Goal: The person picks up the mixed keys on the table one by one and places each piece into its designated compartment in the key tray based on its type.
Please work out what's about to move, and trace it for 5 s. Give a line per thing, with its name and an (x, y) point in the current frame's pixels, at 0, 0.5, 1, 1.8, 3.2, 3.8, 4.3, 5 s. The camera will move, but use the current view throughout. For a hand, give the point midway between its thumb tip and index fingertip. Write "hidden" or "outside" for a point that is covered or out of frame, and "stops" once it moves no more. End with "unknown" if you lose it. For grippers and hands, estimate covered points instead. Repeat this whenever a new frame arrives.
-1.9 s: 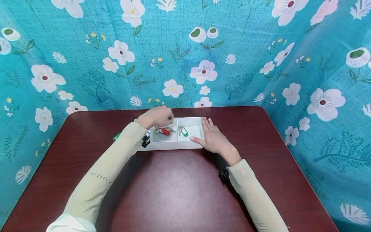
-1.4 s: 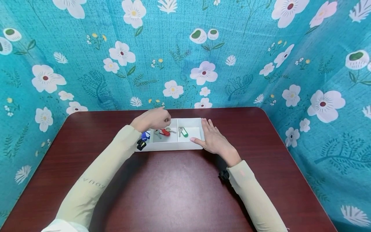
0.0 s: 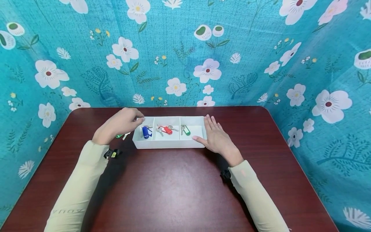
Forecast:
left hand: (147, 119) (138, 120) (133, 123) (131, 125) (130, 128) (129, 128) (128, 128) (125, 128)

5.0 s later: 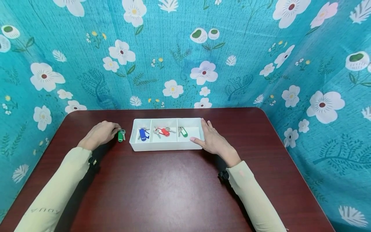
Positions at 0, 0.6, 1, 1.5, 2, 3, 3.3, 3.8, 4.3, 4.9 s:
key with green tag: (121, 135) (122, 134) (123, 132) (123, 130) (123, 130) (131, 127) (134, 126) (142, 125) (150, 124) (160, 123)
left hand: (122, 130) (122, 128) (123, 127) (123, 126) (124, 125) (132, 121) (136, 120) (145, 119) (152, 117) (163, 119)

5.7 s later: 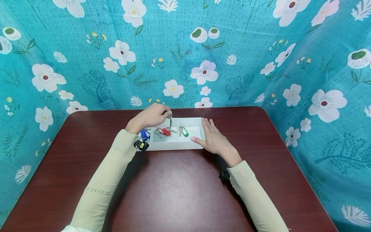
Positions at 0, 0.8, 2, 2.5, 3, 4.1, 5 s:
key with green tag: (171, 121) (184, 120) (196, 124) (196, 125) (197, 126) (197, 132) (197, 133)
left hand: (173, 116) (186, 114) (197, 118) (199, 121) (201, 121) (200, 122) (196, 119)

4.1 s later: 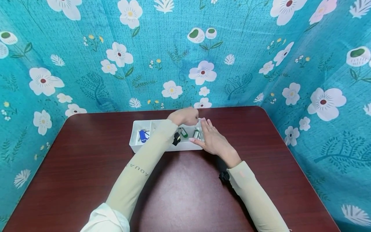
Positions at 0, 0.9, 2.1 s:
left hand: (199, 123) (195, 120) (177, 122)

